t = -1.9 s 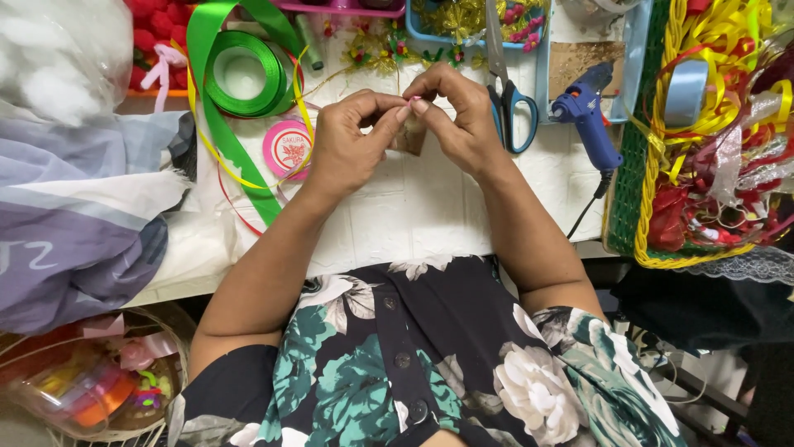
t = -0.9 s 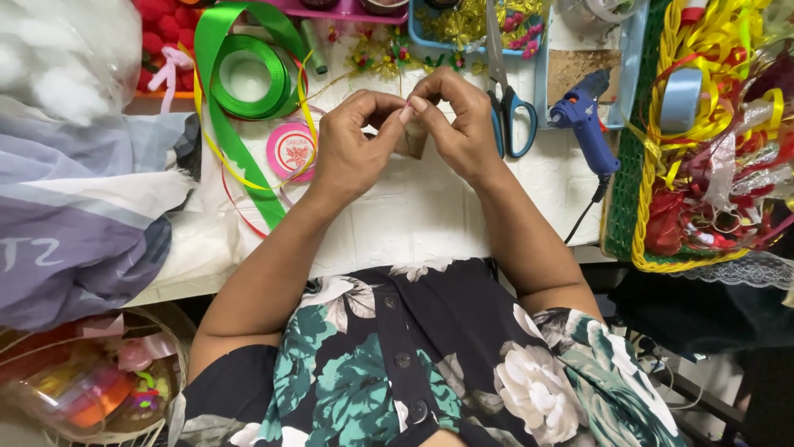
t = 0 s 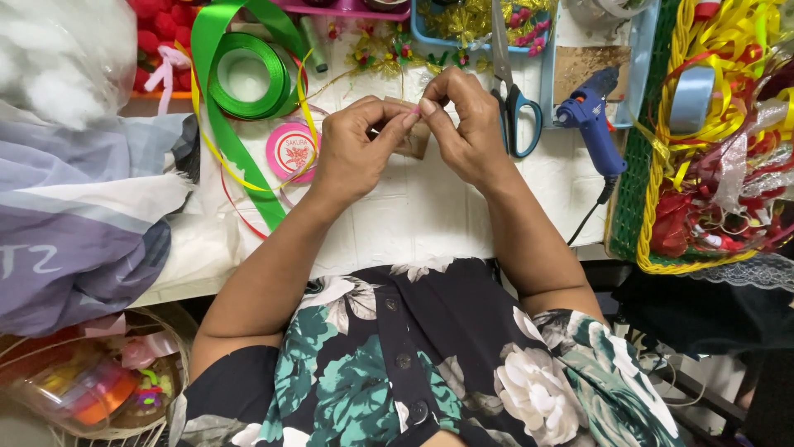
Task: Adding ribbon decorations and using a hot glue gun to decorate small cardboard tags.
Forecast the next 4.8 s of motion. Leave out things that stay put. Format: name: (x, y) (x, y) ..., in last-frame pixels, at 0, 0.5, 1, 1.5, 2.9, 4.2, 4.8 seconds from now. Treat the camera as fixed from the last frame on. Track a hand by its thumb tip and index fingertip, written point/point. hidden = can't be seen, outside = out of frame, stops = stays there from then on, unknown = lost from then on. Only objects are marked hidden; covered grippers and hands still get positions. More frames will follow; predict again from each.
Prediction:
left hand: (411, 117)/(418, 113) (411, 113)/(420, 104) (418, 118)/(419, 104) (412, 114)/(419, 107) (397, 109)/(397, 109) (395, 110)/(387, 114) (395, 112)/(388, 116)
right hand: (424, 100)/(431, 109) (432, 95)/(438, 109) (431, 96)/(437, 110) (435, 97)/(431, 97) (431, 80)/(419, 43) (426, 76)/(425, 68) (414, 78)/(414, 64)

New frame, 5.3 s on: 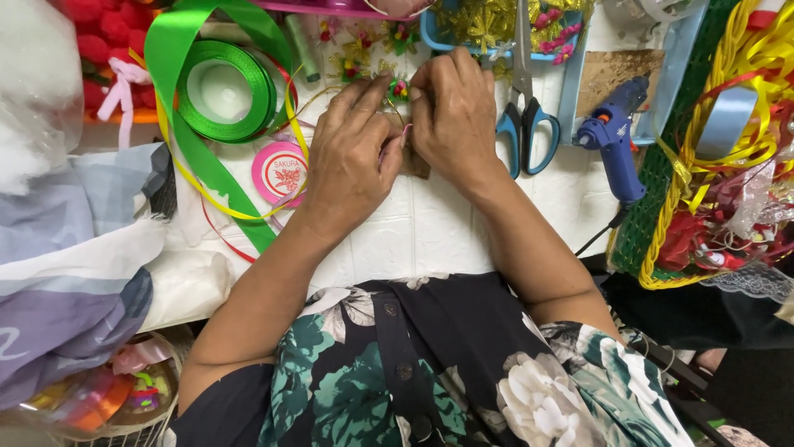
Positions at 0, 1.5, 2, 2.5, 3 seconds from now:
small pink ribbon piece: (406, 130) (390, 104) (360, 85) (366, 92) (420, 151)
left hand: (396, 135)/(392, 137) (383, 112)/(382, 118) (357, 97)/(358, 99) (369, 103)/(367, 109) (414, 152)/(416, 156)
right hand: (424, 90)/(425, 89) (482, 153)/(470, 137) (472, 125)/(464, 107) (471, 145)/(466, 131) (428, 144)/(429, 138)

